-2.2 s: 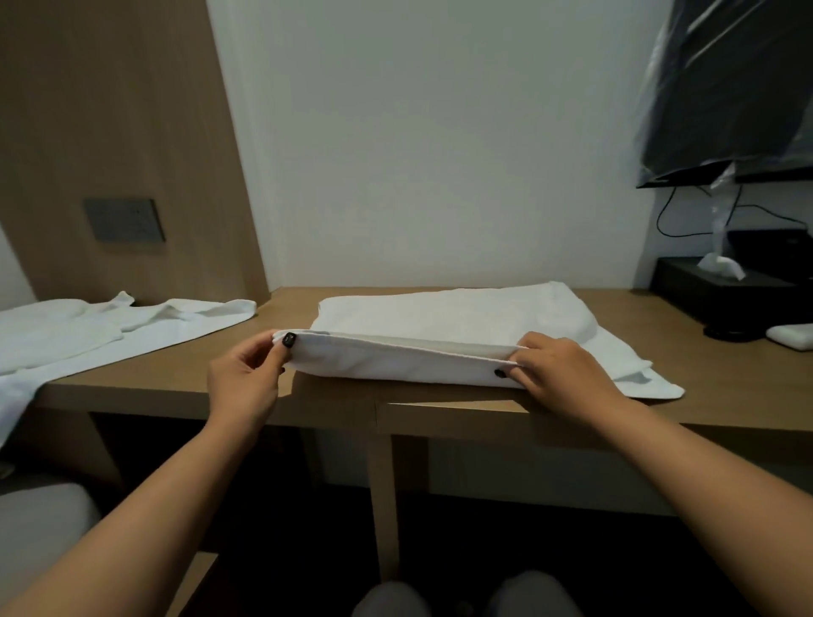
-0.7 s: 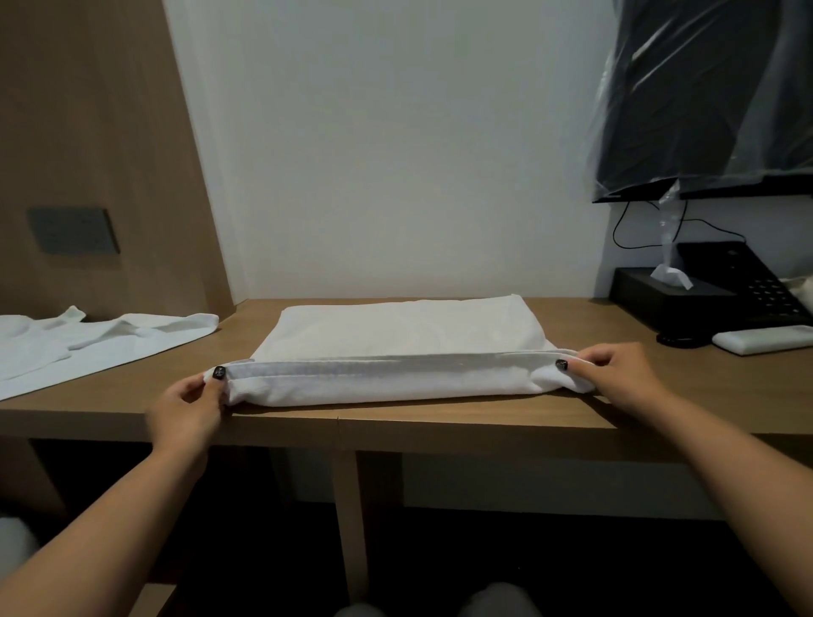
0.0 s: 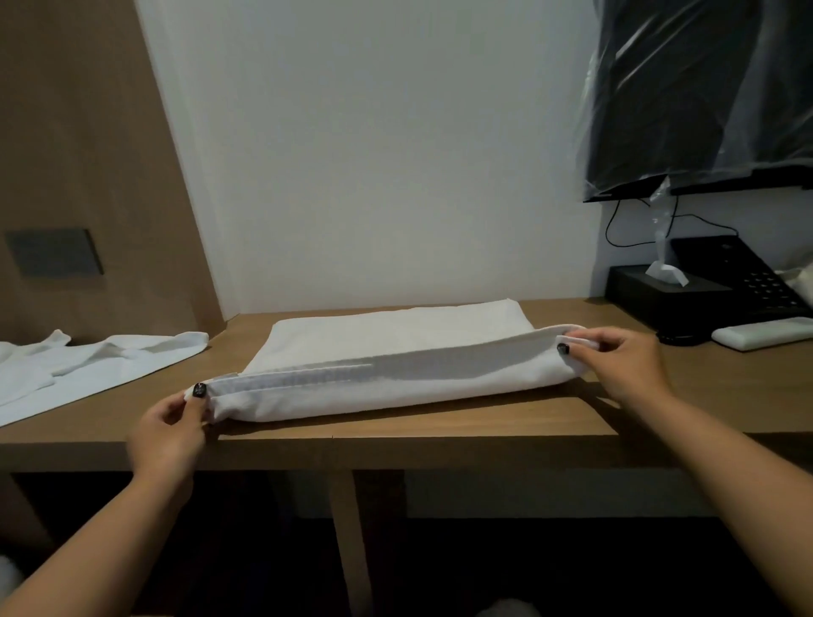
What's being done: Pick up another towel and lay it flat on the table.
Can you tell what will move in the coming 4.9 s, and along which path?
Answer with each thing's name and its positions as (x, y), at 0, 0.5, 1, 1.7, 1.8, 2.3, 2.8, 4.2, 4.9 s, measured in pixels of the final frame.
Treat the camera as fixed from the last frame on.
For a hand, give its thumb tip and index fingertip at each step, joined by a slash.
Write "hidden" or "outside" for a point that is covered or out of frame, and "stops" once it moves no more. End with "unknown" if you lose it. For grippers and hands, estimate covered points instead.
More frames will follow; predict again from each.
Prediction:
white towel: (396, 359) (388, 294) (435, 272) (462, 284) (456, 333) (466, 472) (435, 404) (426, 403) (419, 394)
left hand: (202, 387)/(195, 389) (176, 275)/(179, 277) (118, 115)/(123, 119) outside outside (27, 171)/(40, 181) (206, 269)/(211, 281) (357, 341)/(332, 329) (305, 347)/(295, 331)
right hand: (568, 346)/(566, 334) (586, 214)/(587, 210) (670, 60)/(676, 64) outside outside (757, 99)/(761, 109) (582, 230)/(585, 225) (449, 328)/(467, 315) (405, 327)/(410, 312)

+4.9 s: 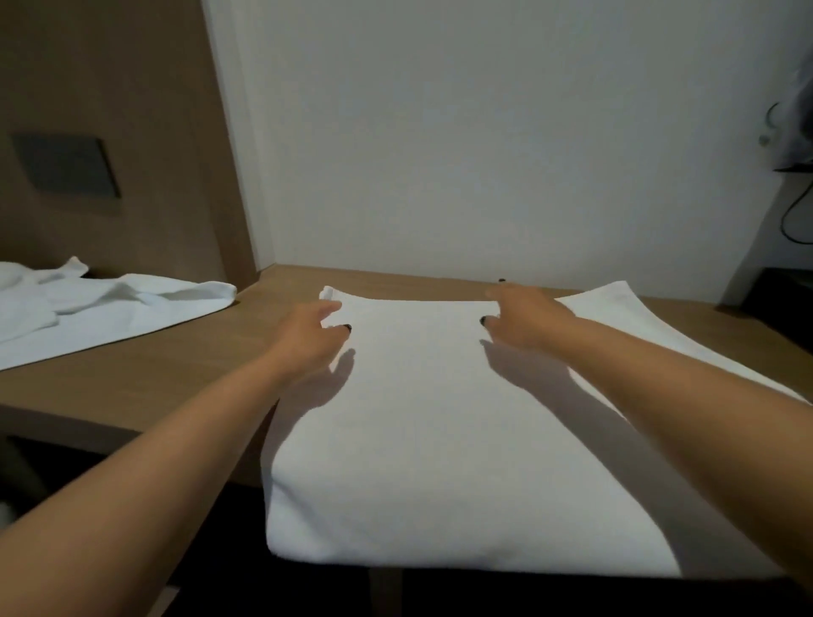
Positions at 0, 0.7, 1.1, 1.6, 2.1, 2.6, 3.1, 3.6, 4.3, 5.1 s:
white towel: (489, 407) (513, 424) (512, 434) (522, 438) (539, 433) (523, 386) (518, 362) (517, 363) (513, 371) (526, 376)
left hand: (351, 327)/(340, 302) (282, 521)/(286, 509) (262, 529)/(243, 605) (289, 526)/(305, 513) (298, 450)/(314, 456) (304, 383)/(313, 380) (297, 356)/(286, 367) (368, 367)/(355, 344) (644, 378)/(627, 344) (715, 429)/(679, 389)
right hand: (484, 318)/(489, 296) (340, 413)/(344, 376) (339, 412)/(345, 375) (330, 427)/(336, 405) (420, 446)/(435, 391) (413, 376)/(433, 339) (400, 353)/(410, 340) (464, 389)/(480, 351) (717, 413)/(674, 397) outside/(797, 430)

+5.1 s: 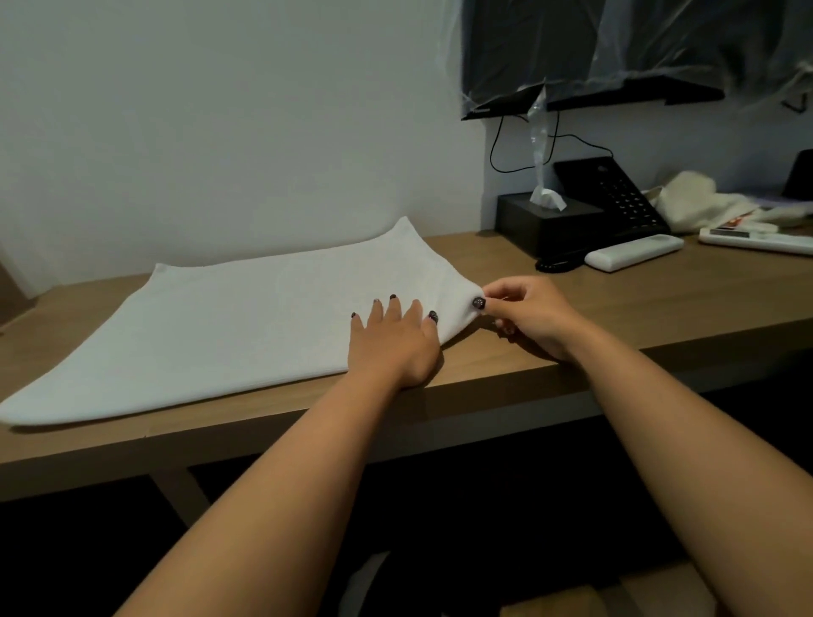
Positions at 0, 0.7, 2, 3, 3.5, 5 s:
white towel: (269, 315) (266, 317) (262, 326) (262, 326) (262, 326) (297, 329)
left hand: (426, 317)/(415, 297) (436, 317)/(416, 300) (141, 358)/(101, 346) (184, 325)/(159, 312) (244, 287)/(223, 276) (317, 358)/(294, 322)
right hand: (479, 303)/(471, 301) (481, 307)/(489, 293) (397, 304)/(434, 282) (334, 289)/(361, 267) (266, 287)/(272, 270) (419, 320)/(419, 292)

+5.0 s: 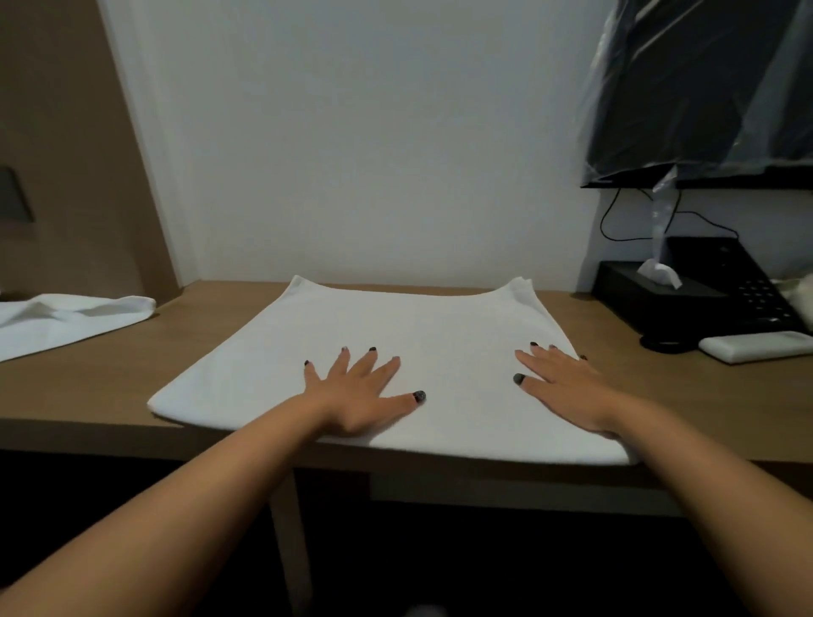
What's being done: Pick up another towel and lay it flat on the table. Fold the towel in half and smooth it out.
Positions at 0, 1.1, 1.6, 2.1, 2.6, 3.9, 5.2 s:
white towel: (406, 361) (398, 363) (386, 353) (353, 356) (322, 365) (311, 392) (319, 385)
left hand: (420, 392)/(398, 352) (508, 513)/(536, 423) (457, 440)/(482, 396) (309, 371)/(323, 353) (128, 332)/(154, 353) (132, 411)/(175, 398) (229, 381)/(183, 362)
right hand: (517, 374)/(517, 346) (545, 350)/(540, 355) (556, 324)/(576, 327) (554, 321)/(544, 325) (498, 313)/(500, 296) (465, 364)/(456, 361) (492, 279)/(499, 277)

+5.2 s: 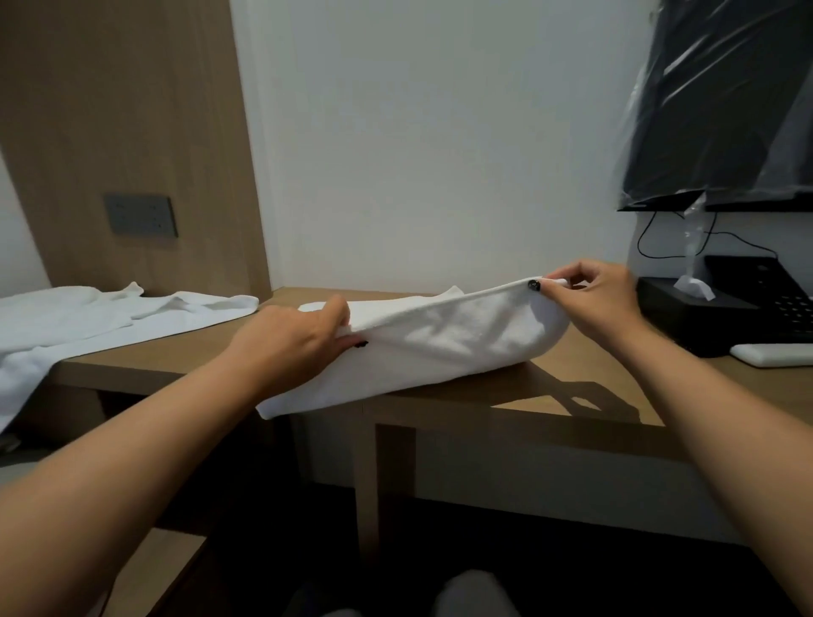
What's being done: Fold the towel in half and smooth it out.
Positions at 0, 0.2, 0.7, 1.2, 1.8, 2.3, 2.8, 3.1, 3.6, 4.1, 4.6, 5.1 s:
white towel: (413, 346) (418, 339) (429, 326) (426, 372) (403, 327) (395, 359) (398, 362) (406, 351) (434, 310) (446, 371) (440, 375) (445, 368)
left hand: (356, 338)/(327, 325) (350, 325)/(316, 326) (316, 290)/(295, 286) (288, 356)/(296, 328) (294, 252)/(294, 256) (318, 303)/(306, 316) (323, 300)/(316, 315) (327, 258)/(328, 275) (310, 193)/(320, 207) (328, 261)/(326, 265) (353, 300)/(353, 313) (429, 325)/(426, 334)
right hand: (538, 280)/(543, 278) (550, 263)/(556, 261) (587, 250)/(594, 243) (635, 349)/(618, 331) (504, 253)/(503, 252) (460, 302)/(467, 304) (464, 303)/(472, 306) (488, 283)/(496, 288) (578, 218)/(580, 223) (565, 262)/(577, 271) (528, 307)/(534, 317) (468, 331)/(456, 335)

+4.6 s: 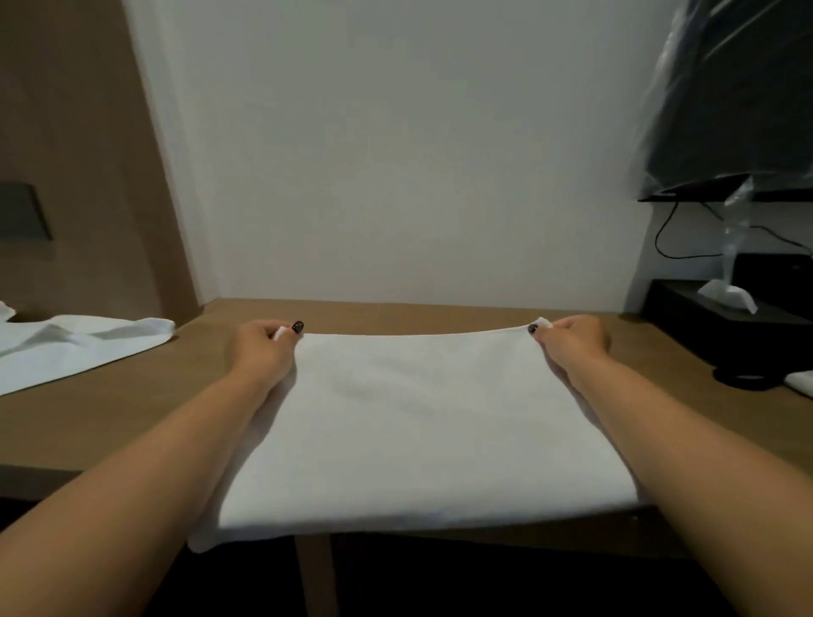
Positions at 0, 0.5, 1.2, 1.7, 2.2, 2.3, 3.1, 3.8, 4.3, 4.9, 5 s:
white towel: (422, 425) (428, 423) (419, 429) (419, 429) (426, 419) (429, 408) (426, 396) (423, 396) (423, 396) (426, 415) (430, 422)
left hand: (300, 326)/(300, 345) (405, 364)/(401, 376) (378, 388)/(337, 359) (351, 385)/(310, 360) (348, 416)/(316, 387) (351, 404)/(321, 378) (324, 403)/(315, 372) (369, 375)/(353, 354) (364, 358)/(330, 338) (310, 381)/(265, 369) (301, 390)/(260, 396)
right hand: (531, 327)/(540, 341) (458, 369)/(442, 374) (450, 371)/(481, 346) (463, 369)/(509, 348) (427, 432)/(432, 388) (426, 420)/(433, 378) (477, 397)/(481, 368) (410, 374)/(404, 356) (460, 349)/(486, 332) (539, 372)/(569, 369) (549, 385)/(577, 382)

